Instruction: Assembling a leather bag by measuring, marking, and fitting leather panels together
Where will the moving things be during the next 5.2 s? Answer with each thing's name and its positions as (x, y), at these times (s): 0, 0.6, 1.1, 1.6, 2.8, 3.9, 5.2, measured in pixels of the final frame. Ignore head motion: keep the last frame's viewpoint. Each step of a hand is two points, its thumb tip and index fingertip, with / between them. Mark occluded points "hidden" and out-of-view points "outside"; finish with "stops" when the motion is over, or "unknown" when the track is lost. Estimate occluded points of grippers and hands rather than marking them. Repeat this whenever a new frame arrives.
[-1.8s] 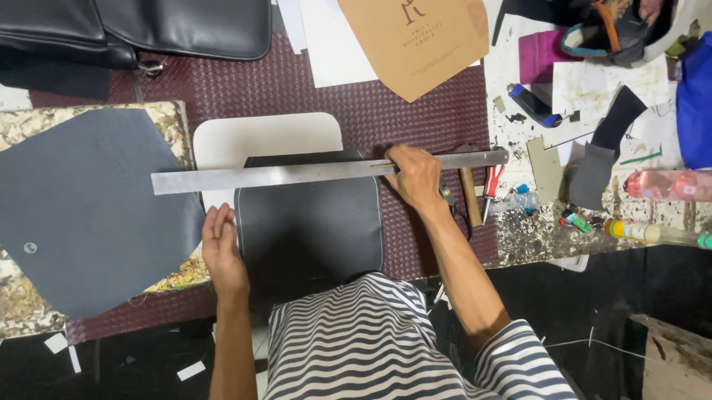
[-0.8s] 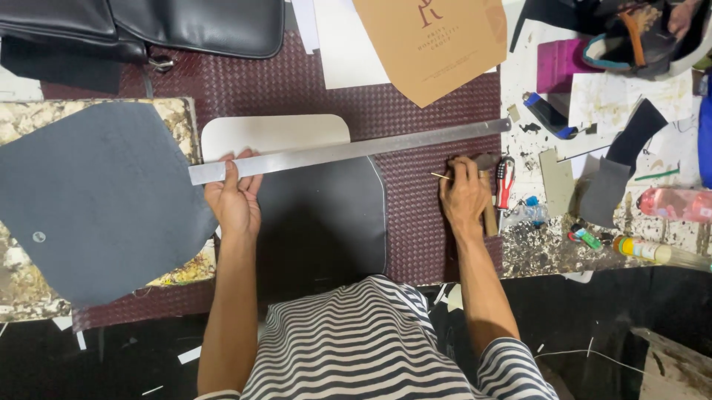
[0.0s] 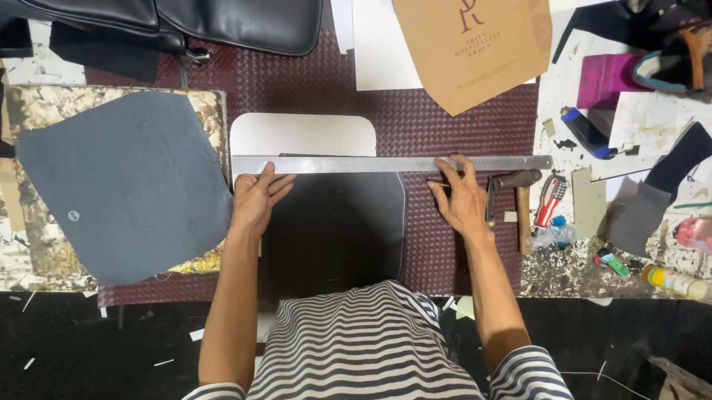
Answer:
thin gold marking pen: (442, 184) (451, 174) stops
left hand: (270, 163)/(280, 172) (276, 162)/(282, 171) (282, 160)/(289, 175) (294, 182)/(278, 174) (303, 194)/(288, 167) stops
right hand: (431, 185)/(437, 163) (441, 181)/(454, 163) (442, 185)/(454, 170) (444, 185)/(452, 170) (444, 177)/(449, 162) stops

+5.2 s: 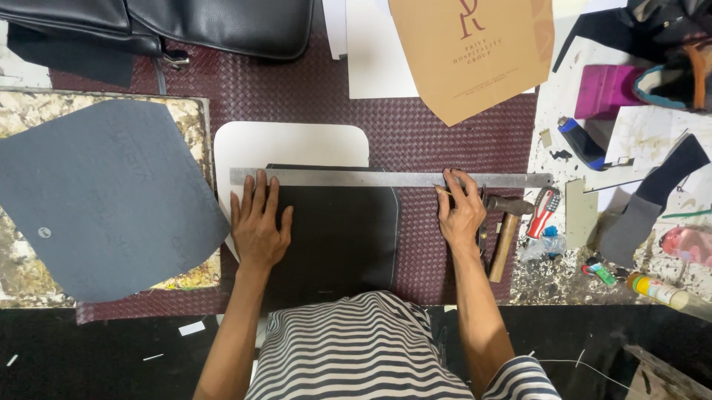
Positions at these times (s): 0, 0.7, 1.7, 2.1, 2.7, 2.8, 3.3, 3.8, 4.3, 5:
left hand: (292, 206)/(276, 179) (307, 203)/(276, 180) (322, 212)/(295, 180) stops

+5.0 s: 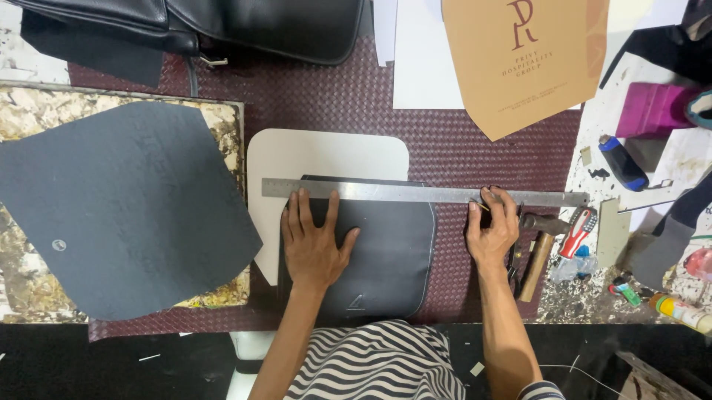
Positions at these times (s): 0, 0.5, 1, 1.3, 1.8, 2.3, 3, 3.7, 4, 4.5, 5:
thin gold marking pen: (482, 204) (482, 204) (481, 204) (489, 203) (349, 167) (325, 172) (324, 172) (378, 177) (410, 181) (434, 182) (440, 185)
left hand: (359, 229)/(335, 192) (368, 224)/(337, 193) (393, 245)/(374, 191) (392, 254)/(374, 191) (387, 255)/(370, 194) (388, 252)/(365, 194) (388, 252)/(364, 195) (388, 256)/(370, 193) stops
right hand: (472, 202)/(481, 192) (474, 203)/(482, 192) (472, 203)/(481, 191) (472, 206)/(494, 189) (353, 165)/(341, 167) (305, 170)/(305, 168) (307, 169)/(305, 169) (369, 177)/(366, 177) (407, 180)/(403, 181) (428, 183)/(425, 185) (434, 185)/(431, 187)

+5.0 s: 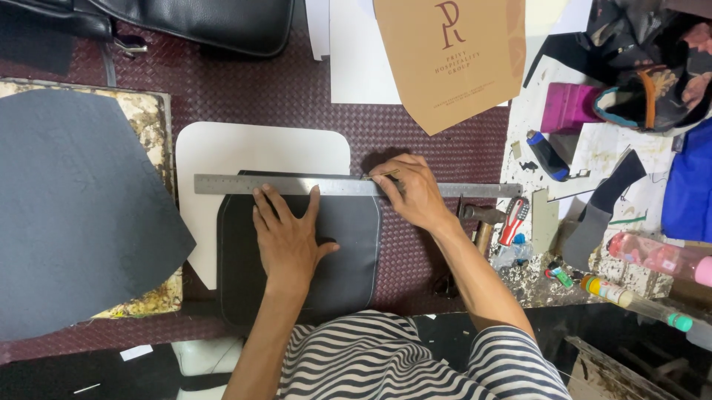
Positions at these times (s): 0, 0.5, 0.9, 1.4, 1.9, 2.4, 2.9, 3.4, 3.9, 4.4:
long steel ruler: (358, 188) (358, 188) (359, 188) (369, 191) (397, 129) (414, 137) stops
flat black leather panel with marked outline: (298, 250) (298, 250) (298, 250) (298, 250) (303, 252) (316, 256) (365, 214) (398, 200) (425, 260) (422, 263)
thin gold marking pen: (380, 176) (388, 177) (395, 175) (391, 187) (416, 140) (425, 199) hidden hidden hidden hidden
left hand: (337, 250)/(314, 185) (336, 250)/(315, 186) (337, 249)/(315, 185) (270, 243)/(218, 209) (261, 230)/(225, 210) (271, 258)/(255, 205) (313, 285)/(311, 229) (318, 280)/(306, 220) (330, 284)/(342, 270) (336, 282)/(339, 287)
right hand: (375, 176)/(372, 178) (382, 178)/(379, 178) (393, 176)/(387, 176) (389, 202)/(388, 183) (407, 157)/(411, 147) (425, 210)/(430, 196) (462, 235)/(418, 196) (450, 241)/(454, 205) (498, 264)/(505, 249) (495, 267)/(502, 250)

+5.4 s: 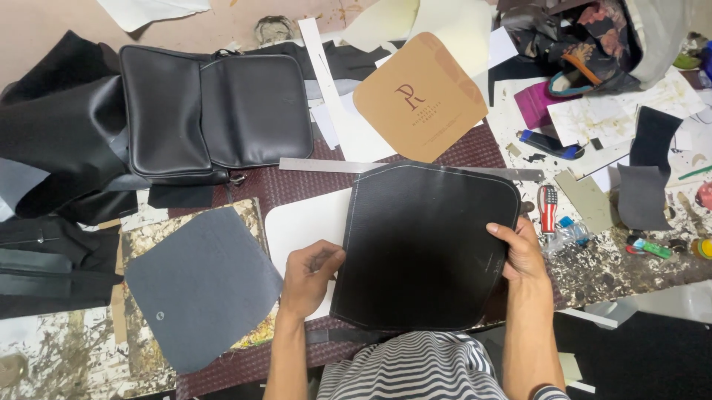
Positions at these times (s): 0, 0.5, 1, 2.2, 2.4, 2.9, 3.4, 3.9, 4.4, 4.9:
flat black leather panel with marked outline: (425, 247) (401, 242) (396, 241) (366, 230) (367, 238) (356, 239) (340, 265) (324, 248) (308, 243) (241, 262)
left hand: (342, 252)/(350, 257) (318, 261)/(324, 263) (315, 261)/(321, 261) (321, 304)/(319, 269) (350, 294)/(333, 264) (331, 299)/(317, 273) (289, 318)/(287, 296) (269, 286)/(238, 250) (262, 287)/(237, 255) (214, 307)/(175, 299)
right hand: (488, 228)/(488, 220) (455, 215)/(456, 208) (450, 213)/(452, 209) (424, 218)/(427, 216) (417, 224)/(420, 221) (412, 239)/(412, 227) (426, 260)/(420, 248) (403, 257)/(404, 247) (391, 243)/(392, 236) (372, 234)/(368, 232)

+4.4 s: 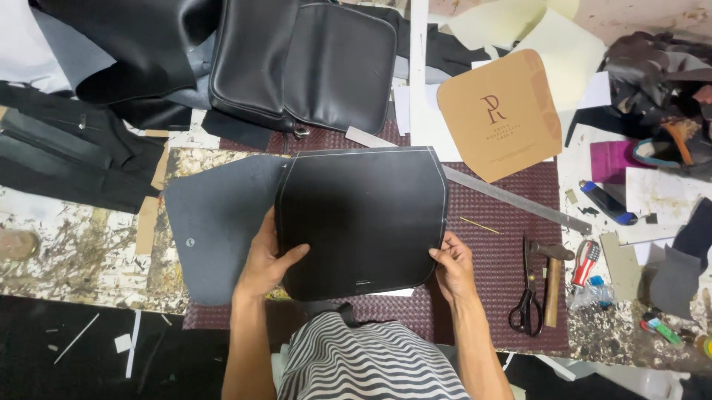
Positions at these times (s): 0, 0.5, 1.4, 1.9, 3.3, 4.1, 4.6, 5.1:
flat black leather panel with marked outline: (362, 222) (299, 220) (283, 213) (380, 201) (224, 208) (237, 225) stops
padded black leather bag panel: (339, 69) (339, 69) (339, 69) (339, 69) (339, 69) (339, 69) (341, 63) (299, 3)
left hand: (313, 252)/(298, 213) (255, 255)/(219, 235) (298, 263)/(261, 250) (305, 265)/(255, 247) (240, 261)/(230, 261) (248, 289)/(270, 303) (270, 239)/(276, 239) (276, 71)/(270, 51)
right hand: (437, 248)/(439, 241) (422, 233)/(417, 229) (376, 247)/(357, 237) (412, 235)/(419, 225) (430, 246)/(429, 232) (394, 179)/(397, 166) (383, 97)/(385, 102) (281, 35)/(283, 40)

